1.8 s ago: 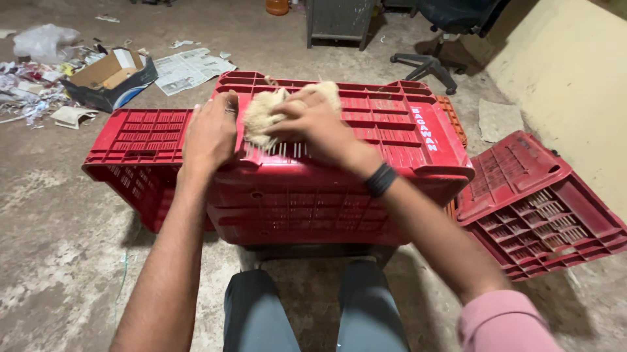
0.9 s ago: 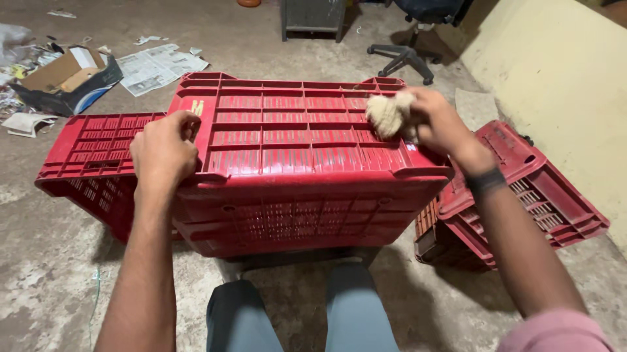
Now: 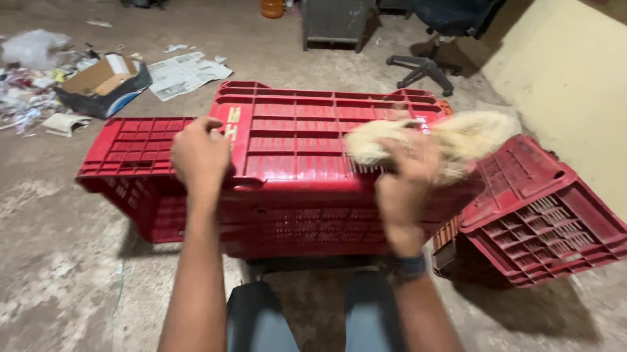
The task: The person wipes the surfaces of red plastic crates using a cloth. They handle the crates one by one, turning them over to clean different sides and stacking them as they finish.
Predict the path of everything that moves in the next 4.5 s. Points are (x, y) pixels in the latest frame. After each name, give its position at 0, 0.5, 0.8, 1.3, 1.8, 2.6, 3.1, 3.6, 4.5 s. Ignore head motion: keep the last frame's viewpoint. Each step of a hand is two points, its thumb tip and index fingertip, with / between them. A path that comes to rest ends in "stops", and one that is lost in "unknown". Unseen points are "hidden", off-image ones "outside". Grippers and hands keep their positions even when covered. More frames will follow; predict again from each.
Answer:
red plastic crate: (335, 171) (340, 173) (334, 173) (330, 176) (340, 174) (357, 173) (373, 177) (385, 177) (406, 193)
beige cloth: (426, 142) (306, 154) (297, 162) (400, 116) (275, 123) (371, 79) (252, 89) (334, 145) (388, 110)
left hand: (215, 134)/(217, 124) (224, 129)/(224, 115) (247, 123)/(241, 115) (244, 128)/(242, 123) (236, 103)/(236, 94) (191, 92)/(179, 91) (199, 91)/(191, 92) (227, 89)/(230, 96) (336, 130)/(309, 132)
right hand: (395, 171)/(379, 139) (329, 196)/(320, 171) (303, 205)/(300, 167) (404, 140)/(406, 116) (253, 151)/(236, 135) (362, 87)/(364, 65) (234, 132)/(216, 119) (371, 169)/(350, 159) (374, 119)/(373, 109)

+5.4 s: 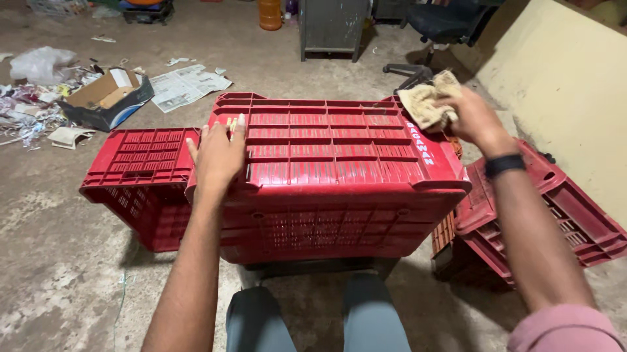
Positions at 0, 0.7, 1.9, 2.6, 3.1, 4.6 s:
beige cloth: (429, 102) (328, 155) (314, 177) (324, 127) (279, 118) (242, 95)
left hand: (241, 121)/(224, 127) (224, 123)/(208, 123) (187, 122)/(195, 126) (241, 145)/(215, 127) (215, 134)/(201, 124) (213, 127)/(199, 118)
right hand: (443, 123)/(432, 103) (303, 168)/(302, 160) (333, 208)/(318, 204) (314, 142)/(302, 122) (310, 138)/(285, 124) (266, 112)/(243, 96)

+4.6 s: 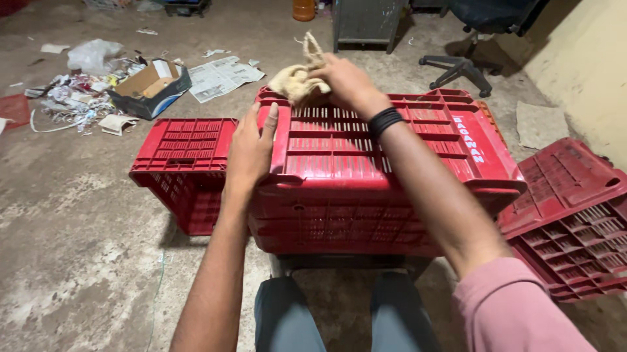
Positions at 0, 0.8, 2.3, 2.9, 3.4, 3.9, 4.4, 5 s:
red plastic crate: (377, 174) (373, 176) (371, 156) (387, 154) (380, 137) (376, 132) (362, 158) (350, 155)
beige cloth: (299, 78) (554, 158) (396, 234) (320, 141) (313, 200) (335, 234) (494, 100) (440, 215)
left hand: (274, 110)/(257, 101) (231, 111)/(241, 112) (343, 239)/(351, 224) (349, 237)/(346, 217) (344, 218)/(341, 199) (347, 220)/(350, 211) (337, 232)/(339, 229) (324, 228)/(322, 229)
right hand: (322, 97)/(300, 79) (572, 193)/(563, 154) (377, 260)/(384, 246) (286, 180)/(272, 162) (318, 228)/(297, 215) (329, 272)/(300, 257) (469, 131)/(479, 113) (446, 240)/(437, 217)

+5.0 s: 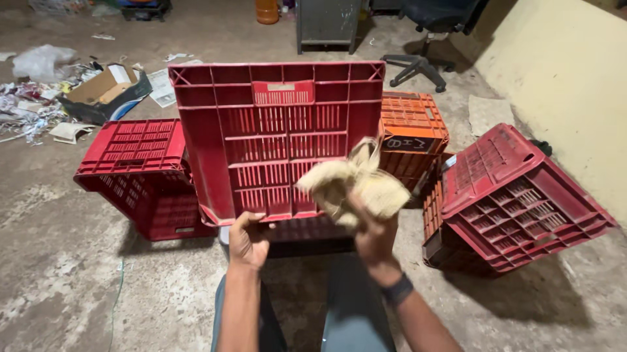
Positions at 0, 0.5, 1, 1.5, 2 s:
red plastic crate: (279, 140) (280, 138) (312, 138) (324, 144) (315, 144)
beige cloth: (353, 186) (357, 187) (418, 119) (248, 94) (410, 82)
left hand: (256, 210)/(254, 210) (255, 209)/(254, 205) (279, 209)/(286, 209) (294, 213)/(302, 202) (286, 209)/(293, 208)
right hand: (361, 209)/(347, 187) (364, 203)/(358, 176) (423, 118)/(436, 99) (229, 127)/(206, 108) (403, 115)/(407, 87)

